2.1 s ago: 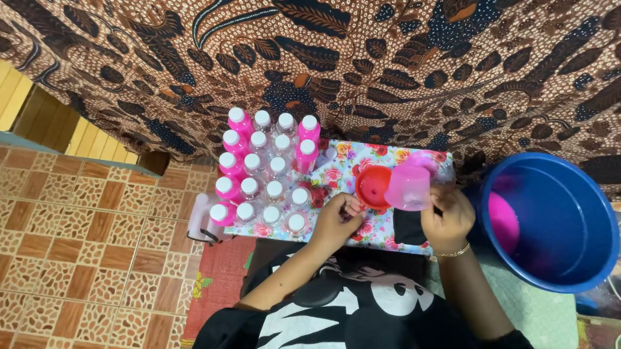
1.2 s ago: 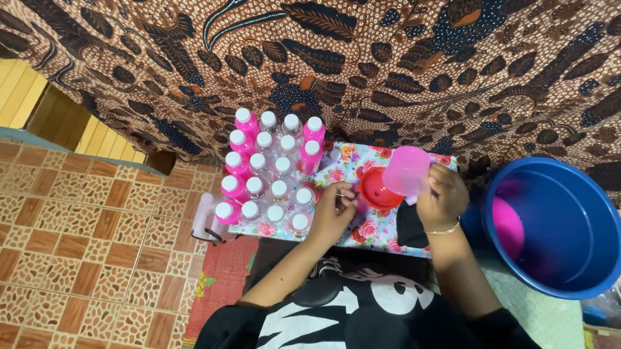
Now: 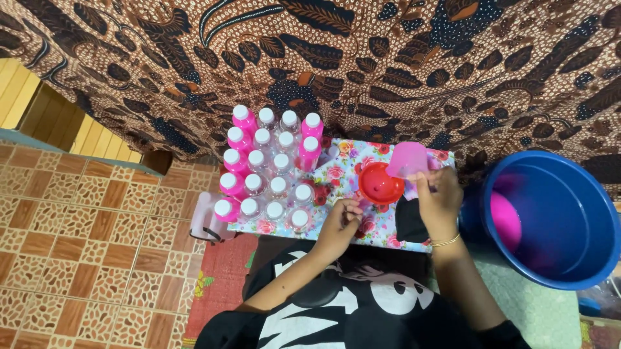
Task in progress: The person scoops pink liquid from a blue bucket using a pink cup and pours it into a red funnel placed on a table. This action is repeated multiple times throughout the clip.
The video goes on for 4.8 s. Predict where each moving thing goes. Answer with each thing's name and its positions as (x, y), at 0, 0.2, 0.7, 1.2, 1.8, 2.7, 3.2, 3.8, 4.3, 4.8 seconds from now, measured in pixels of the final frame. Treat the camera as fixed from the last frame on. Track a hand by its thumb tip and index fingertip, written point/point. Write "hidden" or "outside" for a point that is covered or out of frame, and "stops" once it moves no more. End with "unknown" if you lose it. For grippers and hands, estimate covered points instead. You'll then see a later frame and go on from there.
translucent pink measuring cup: (408, 161) (411, 160) (520, 181) (506, 201) (503, 203) (493, 197) (498, 196) (510, 189) (503, 188) (501, 192)
left hand: (358, 219)/(357, 206) (362, 229)/(361, 218) (353, 215)/(355, 201) (357, 195)/(356, 188) (353, 213)/(352, 204) (352, 227)/(355, 223) (349, 225)/(354, 222) (342, 230)/(348, 226) stops
right hand: (418, 176)/(433, 181) (417, 172)/(426, 175) (527, 191)/(527, 201) (515, 209)/(525, 208) (512, 213)/(509, 214) (491, 192)/(488, 193) (509, 190)/(506, 185) (543, 197)/(529, 190) (519, 197)/(514, 187) (523, 197)/(512, 190)

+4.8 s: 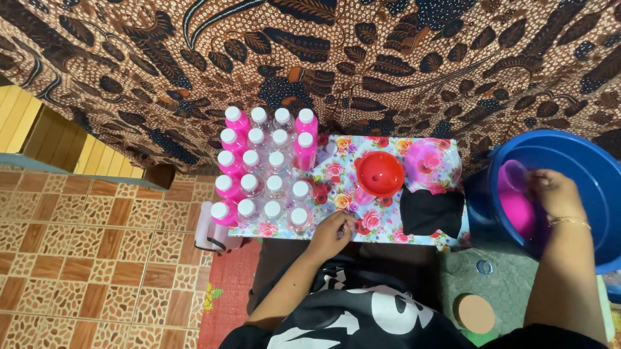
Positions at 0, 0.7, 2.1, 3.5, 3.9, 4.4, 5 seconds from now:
left hand: (350, 229)/(356, 221) (349, 230)/(355, 222) (349, 228)/(356, 223) (351, 229)/(356, 221) (350, 229)/(355, 220) (352, 230)/(359, 223) (364, 207)/(356, 177)
right hand: (537, 181)/(525, 174) (535, 182)/(526, 175) (531, 180)/(526, 176) (534, 180)/(526, 172) (524, 177)/(525, 173) (531, 179)/(529, 173) (530, 190)/(522, 182)

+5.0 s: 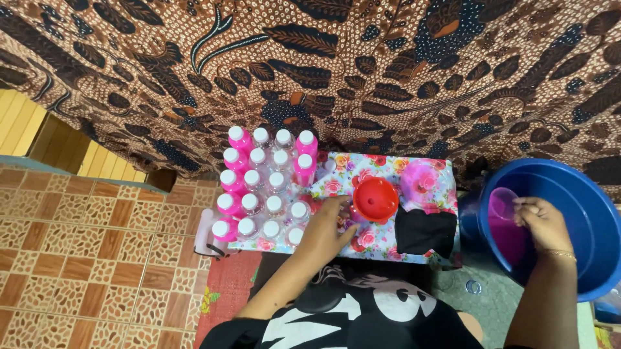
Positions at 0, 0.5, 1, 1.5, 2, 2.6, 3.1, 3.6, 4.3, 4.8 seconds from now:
translucent pink measuring cup: (503, 204) (501, 204) (530, 195) (423, 172) (393, 175) (376, 181) (404, 176) (381, 179) (401, 163) (397, 170)
left hand: (357, 227)/(350, 197) (354, 216)/(353, 205) (351, 214)/(351, 206) (350, 206)/(348, 195) (349, 202)/(350, 192) (357, 222)/(354, 212) (354, 219)/(352, 208) (349, 194)/(350, 184) (357, 222)/(352, 212) (358, 218)/(352, 209)
right hand: (519, 211)/(512, 202) (518, 210)/(513, 199) (548, 209)/(552, 197) (445, 180)/(451, 178) (416, 183)/(418, 185) (399, 189)/(401, 188) (425, 185)/(430, 188) (403, 189)/(406, 189) (425, 171)/(426, 174) (419, 172)/(422, 176)

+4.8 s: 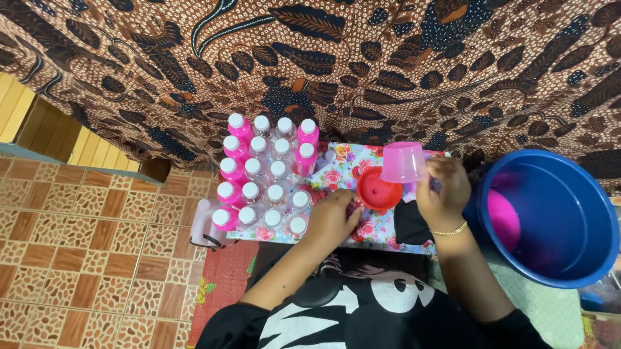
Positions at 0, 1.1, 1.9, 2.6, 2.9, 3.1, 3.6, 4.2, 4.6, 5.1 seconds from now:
translucent pink measuring cup: (403, 163) (414, 180) (416, 173) (413, 177) (425, 175) (408, 183) (407, 181) (401, 180) (402, 179) (406, 158)
left hand: (361, 211)/(356, 202) (353, 196)/(351, 185) (353, 197)/(350, 187) (356, 205)/(351, 194) (353, 205)/(348, 184) (358, 224)/(343, 187) (361, 237)/(351, 208) (348, 252)/(346, 222) stops
right hand: (425, 166)/(428, 169) (435, 173)/(437, 188) (440, 173)/(433, 170) (435, 165)/(437, 167) (437, 167)/(450, 169) (449, 182)/(432, 160) (425, 169)/(429, 187) (423, 198)/(419, 182) (428, 184)/(422, 179) (414, 175)/(426, 176)

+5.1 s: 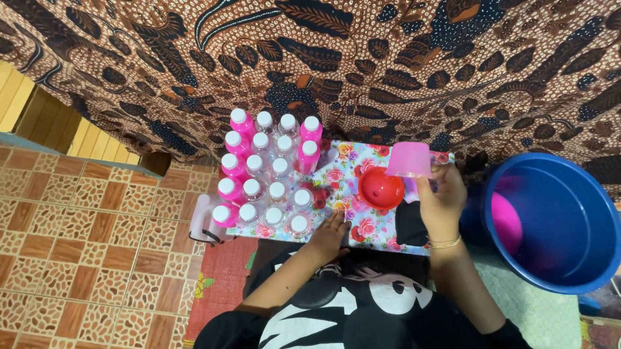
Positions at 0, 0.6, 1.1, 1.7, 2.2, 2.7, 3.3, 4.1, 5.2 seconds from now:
translucent pink measuring cup: (409, 160) (410, 164) (538, 186) (502, 197) (496, 199) (496, 197) (515, 189) (524, 193) (510, 196)
left hand: (348, 253)/(347, 223) (348, 253)/(348, 223) (347, 251)/(349, 219) (350, 255)/(354, 217) stops
right hand: (417, 177)/(429, 179) (423, 178)/(433, 175) (557, 201)/(562, 195) (513, 191)/(509, 188) (506, 189)/(505, 195) (506, 188)/(504, 188) (538, 191)/(535, 185) (547, 195)/(551, 197) (535, 207)/(525, 199)

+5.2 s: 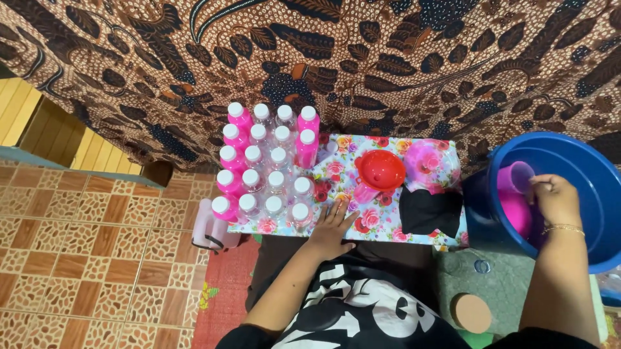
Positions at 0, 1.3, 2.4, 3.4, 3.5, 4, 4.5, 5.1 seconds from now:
translucent pink measuring cup: (515, 178) (516, 179) (510, 184) (511, 184) (518, 177) (511, 184) (511, 185) (539, 175)
left hand: (353, 245)/(358, 211) (352, 245)/(358, 211) (352, 246)/(358, 210) (353, 245)/(357, 211) (352, 245)/(357, 211) (352, 245)/(358, 211) (352, 245)/(357, 211) (349, 207)/(350, 191)
right hand: (542, 187)/(531, 180) (539, 184)/(531, 181) (530, 187)/(519, 185) (530, 185)/(522, 185) (536, 185)/(532, 180) (531, 191)/(520, 186) (535, 189)/(522, 187) (563, 184)/(564, 179)

